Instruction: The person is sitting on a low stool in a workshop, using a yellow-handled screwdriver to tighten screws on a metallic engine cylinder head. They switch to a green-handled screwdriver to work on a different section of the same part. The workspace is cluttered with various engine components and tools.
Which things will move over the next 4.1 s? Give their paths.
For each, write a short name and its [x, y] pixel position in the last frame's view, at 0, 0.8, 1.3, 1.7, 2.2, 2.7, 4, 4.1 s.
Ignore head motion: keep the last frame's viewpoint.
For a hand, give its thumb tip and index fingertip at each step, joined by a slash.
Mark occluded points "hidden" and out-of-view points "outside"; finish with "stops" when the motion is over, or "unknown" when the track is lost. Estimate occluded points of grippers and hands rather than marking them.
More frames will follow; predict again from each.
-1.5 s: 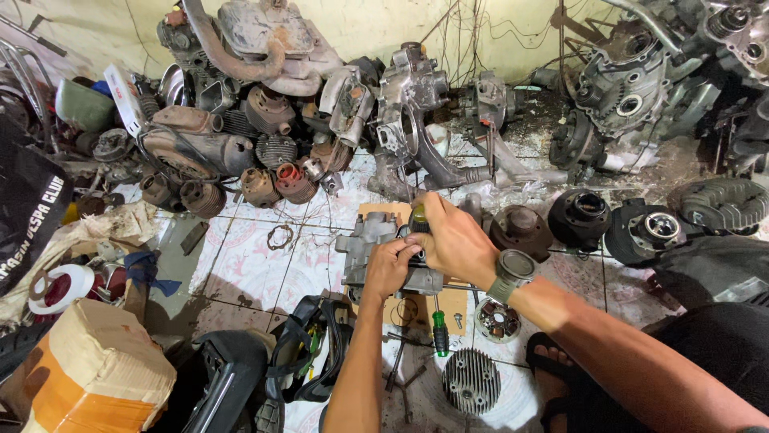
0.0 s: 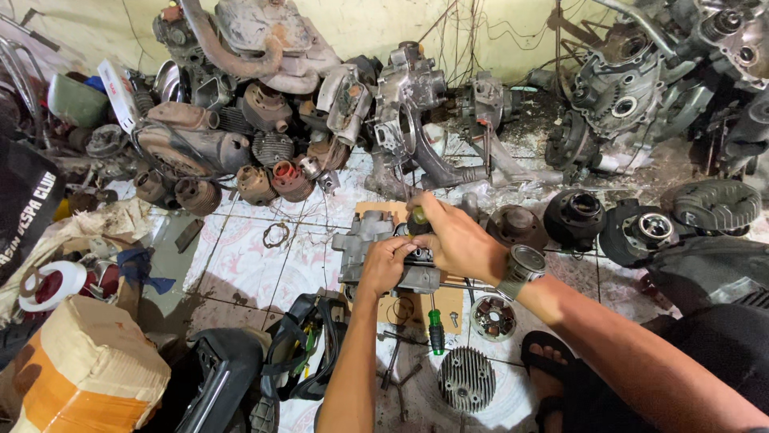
yellow-handled screwdriver: [417, 220] [419, 221] [420, 221] [434, 218] [462, 305] [466, 295] [502, 300] [499, 300]
left hand: [413, 242]/[420, 246] [412, 246]/[414, 246] [411, 248]/[414, 249] [379, 249]/[384, 236] [359, 320]/[364, 324] [396, 345]/[402, 349] [460, 329]/[470, 312] [462, 324]/[466, 317]
right hand: [414, 244]/[416, 213] [412, 242]/[419, 211] [410, 243]/[426, 217] [412, 240]/[430, 202] [458, 327]/[458, 291] [461, 293]/[473, 262] [507, 298]/[532, 295] [504, 298]/[527, 295]

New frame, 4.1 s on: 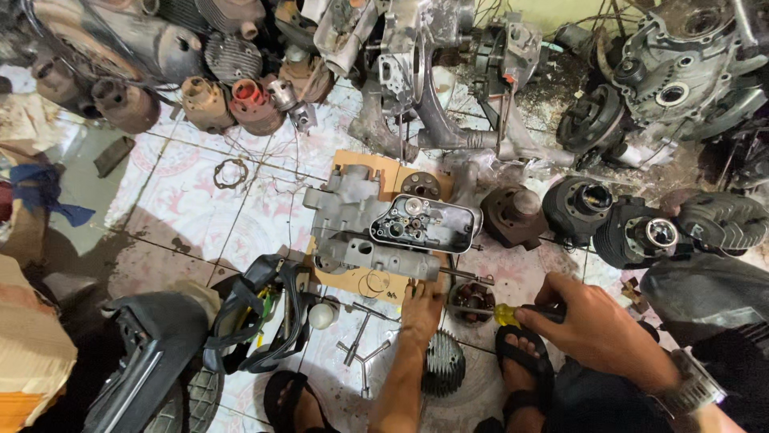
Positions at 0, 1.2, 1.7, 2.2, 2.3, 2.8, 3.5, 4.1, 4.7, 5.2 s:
yellow-handled screwdriver: [511, 315] [433, 292] [428, 295] [435, 307] stops
small metal bolt: hidden [390, 327] [399, 327] [431, 326] [432, 321] [434, 311] [436, 308] [441, 302] [444, 299] [454, 233]
left hand: [437, 306]/[442, 299] [385, 335]/[390, 321] [399, 334]/[405, 318] [427, 336]/[425, 314] [429, 334]/[427, 312] [425, 322]/[428, 310] [424, 299]/[428, 307] [437, 309]/[437, 298] [438, 303]/[439, 302] [418, 231]/[418, 222]
right hand: [519, 317]/[545, 315] [432, 312]/[441, 297] [447, 325]/[436, 327] [444, 337]/[433, 326] [444, 334]/[434, 325] [443, 321]/[439, 311] [451, 321]/[448, 313] [455, 310]/[451, 303] [457, 313]/[450, 298] [459, 238]/[453, 227]

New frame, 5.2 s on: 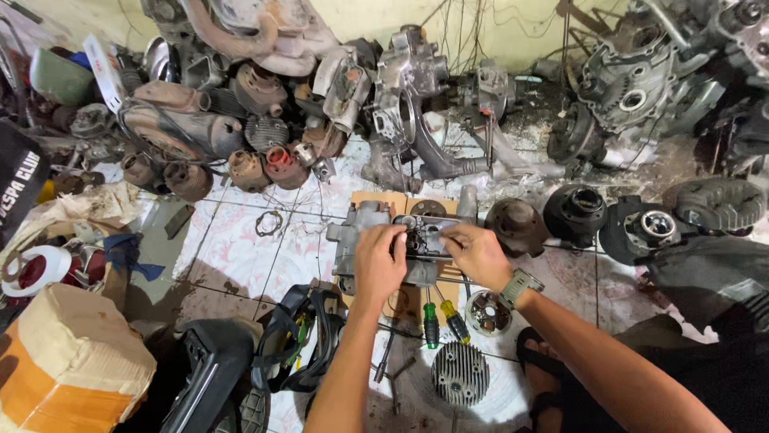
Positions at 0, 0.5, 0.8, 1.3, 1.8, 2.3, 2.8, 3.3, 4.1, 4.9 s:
left hand: [405, 236]/[405, 229] [410, 239]/[406, 223] [410, 239]/[406, 224] [410, 239]/[406, 224] [410, 243]/[406, 227] [409, 241]/[404, 226] [411, 238]/[404, 223] [410, 239]/[405, 225] [419, 240]/[414, 217] [420, 230]/[420, 220]
right hand: [442, 240]/[437, 232] [434, 229]/[431, 223] stops

